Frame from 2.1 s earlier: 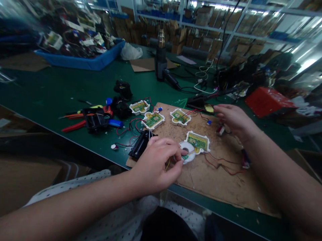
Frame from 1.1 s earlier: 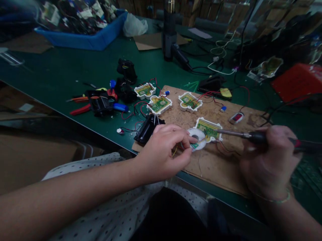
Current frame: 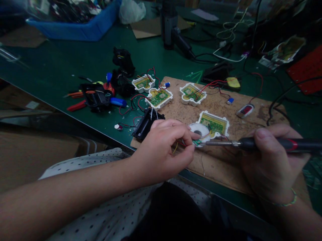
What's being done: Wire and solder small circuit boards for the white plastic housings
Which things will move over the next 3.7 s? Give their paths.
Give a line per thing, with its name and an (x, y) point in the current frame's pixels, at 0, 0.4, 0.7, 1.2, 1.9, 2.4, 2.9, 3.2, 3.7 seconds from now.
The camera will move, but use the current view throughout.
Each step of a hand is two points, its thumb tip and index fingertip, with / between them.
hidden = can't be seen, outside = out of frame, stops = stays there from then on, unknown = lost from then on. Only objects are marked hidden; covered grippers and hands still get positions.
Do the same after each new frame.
black and red soldering iron: (256, 143) (254, 144) (253, 144) (256, 144) (255, 147) (244, 149) (243, 148) stops
left hand: (189, 148)/(192, 150) (189, 148)/(192, 149) (189, 148)/(191, 149) (190, 148)/(192, 150) (189, 148)/(191, 151) (190, 148)/(193, 142) (182, 126)/(187, 117) (179, 129)/(182, 129) (184, 146)/(190, 142)
right hand: (254, 132)/(259, 142) (251, 133)/(256, 141) (250, 133)/(255, 143) (256, 132)/(261, 141) (221, 142)/(238, 122) (205, 142)/(224, 115) stops

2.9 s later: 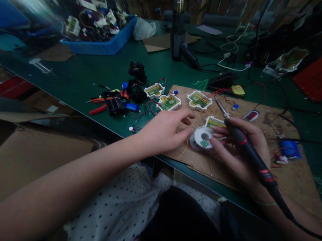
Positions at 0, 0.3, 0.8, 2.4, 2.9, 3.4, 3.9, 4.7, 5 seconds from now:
black and red soldering iron: (247, 147) (246, 148) (246, 148) hidden (265, 147) (260, 148) (259, 148) (266, 142) (269, 140)
left hand: (191, 129)/(196, 121) (189, 131)/(192, 131) (194, 146)/(199, 143) (198, 151)/(200, 152) stops

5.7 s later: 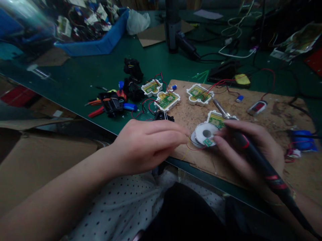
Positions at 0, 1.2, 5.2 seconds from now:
black and red soldering iron: (249, 149) (251, 149) (277, 131)
left hand: (175, 144)/(187, 144) (204, 146)/(203, 147) (203, 148)/(202, 148)
right hand: (217, 143)/(226, 123) (217, 144)/(225, 123) (296, 131)/(267, 123)

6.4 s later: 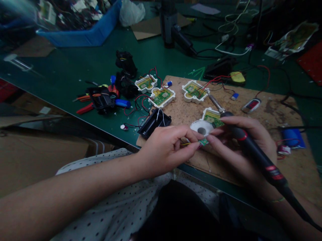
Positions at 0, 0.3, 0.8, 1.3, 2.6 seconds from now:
black plastic battery holder: (153, 123) (153, 123) (159, 126) (157, 126) (165, 111)
left hand: (197, 147)/(196, 148) (196, 147)/(196, 147) (159, 115)/(165, 98) (154, 122)/(162, 106) (173, 131)/(182, 127)
right hand: (209, 143)/(221, 120) (209, 143)/(221, 120) (209, 142)/(221, 119) (209, 140)/(221, 119) (208, 141)/(226, 115)

